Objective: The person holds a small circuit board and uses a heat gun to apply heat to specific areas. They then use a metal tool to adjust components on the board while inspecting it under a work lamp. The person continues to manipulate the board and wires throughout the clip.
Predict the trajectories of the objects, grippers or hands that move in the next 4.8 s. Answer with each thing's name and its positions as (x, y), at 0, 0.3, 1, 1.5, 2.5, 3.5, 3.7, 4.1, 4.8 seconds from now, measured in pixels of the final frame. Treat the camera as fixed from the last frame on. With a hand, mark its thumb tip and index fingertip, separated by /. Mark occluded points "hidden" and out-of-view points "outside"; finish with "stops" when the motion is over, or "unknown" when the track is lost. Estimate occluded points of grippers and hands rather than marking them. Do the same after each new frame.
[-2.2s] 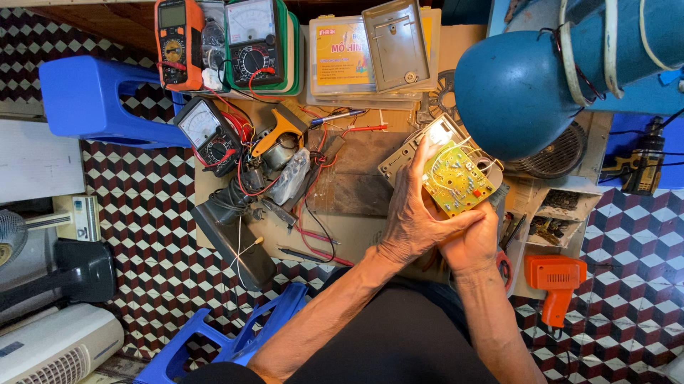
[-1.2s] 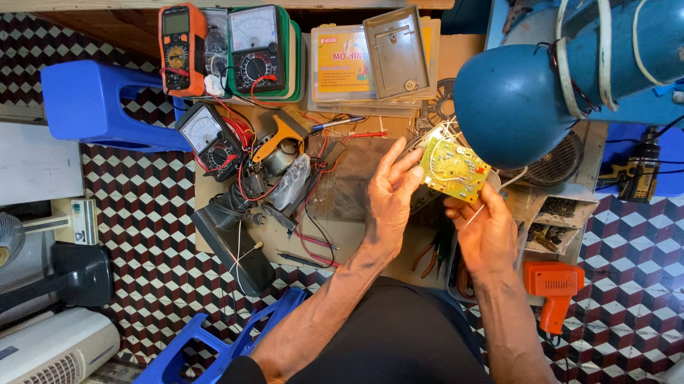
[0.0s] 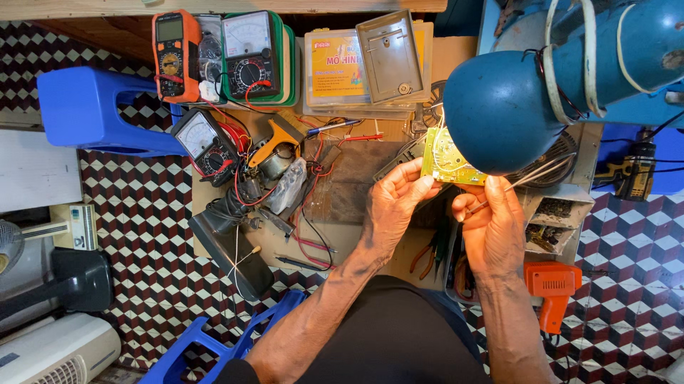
metal tweezers: (520, 182) (521, 183) (515, 183) (514, 183) (512, 182) (509, 182) stops
left hand: (428, 178)/(431, 160) (428, 178)/(432, 161) (429, 179)/(433, 163) (425, 179)/(429, 163) (415, 175)/(418, 169) (410, 175)/(419, 169) stops
right hand: (496, 178)/(480, 169) (498, 179)/(481, 168) (492, 178)/(475, 168) (489, 179)/(472, 170) (480, 185)/(464, 171) (480, 183)/(464, 171) stops

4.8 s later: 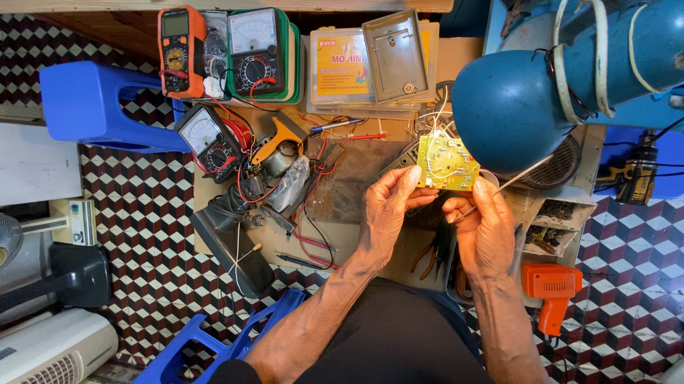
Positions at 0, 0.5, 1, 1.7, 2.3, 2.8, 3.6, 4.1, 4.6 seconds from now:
yellow-green circuit board: (448, 163) (447, 164) (447, 164) (494, 205) (468, 209) (431, 196) (417, 179) (414, 179) (418, 176)
beige plastic meter casing: (411, 160) (411, 160) (411, 160) (411, 160) (411, 160) (411, 160) (434, 167) stops
metal tweezers: (509, 185) (508, 184) (508, 184) (531, 242) (508, 250) (475, 225) (500, 249) (483, 254) (484, 247)
left hand: (414, 173)/(425, 170) (412, 173)/(422, 173) (411, 172)/(422, 173) (393, 217)/(402, 209) (413, 212)/(423, 200) (396, 196)/(405, 188) (393, 169)/(397, 165) (394, 170)/(388, 156) (429, 205)/(397, 148)
right hand: (482, 185)/(467, 177) (482, 185)/(467, 178) (481, 184)/(465, 177) (512, 235)/(505, 226) (484, 245)/(475, 236) (449, 229)/(437, 217) (488, 270)/(475, 264) (475, 266)/(463, 262) (476, 261)/(468, 271)

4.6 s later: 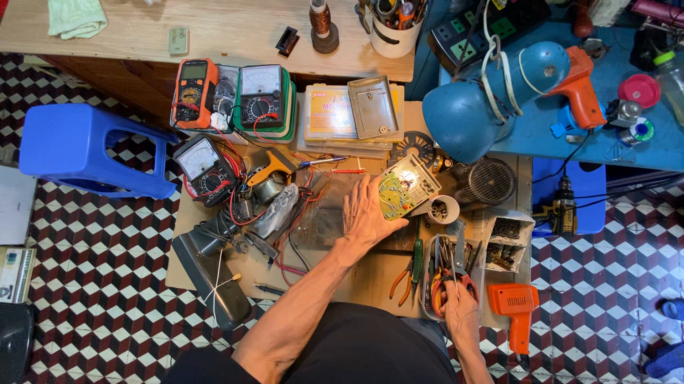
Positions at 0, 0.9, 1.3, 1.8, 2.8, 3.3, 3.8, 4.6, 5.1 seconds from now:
black analog multimeter with test leads: (204, 170) (204, 170) (204, 170) (204, 170) (204, 170) (206, 171) (212, 165) (93, 166) outside
left hand: (405, 222)/(377, 173) (408, 216)/(379, 170) (411, 219)/(379, 170) (413, 215)/(382, 168) (321, 275)/(322, 278) (191, 191)/(165, 191) (227, 155)/(158, 153) outside/(53, 142) outside
right hand: (448, 281)/(442, 294) (445, 283)/(449, 280) (446, 279)/(449, 278) (442, 268)/(449, 269) (381, 280)/(380, 254) (385, 267)/(394, 241) (383, 269)/(396, 253) (300, 234)/(302, 222) (272, 214)/(275, 223)

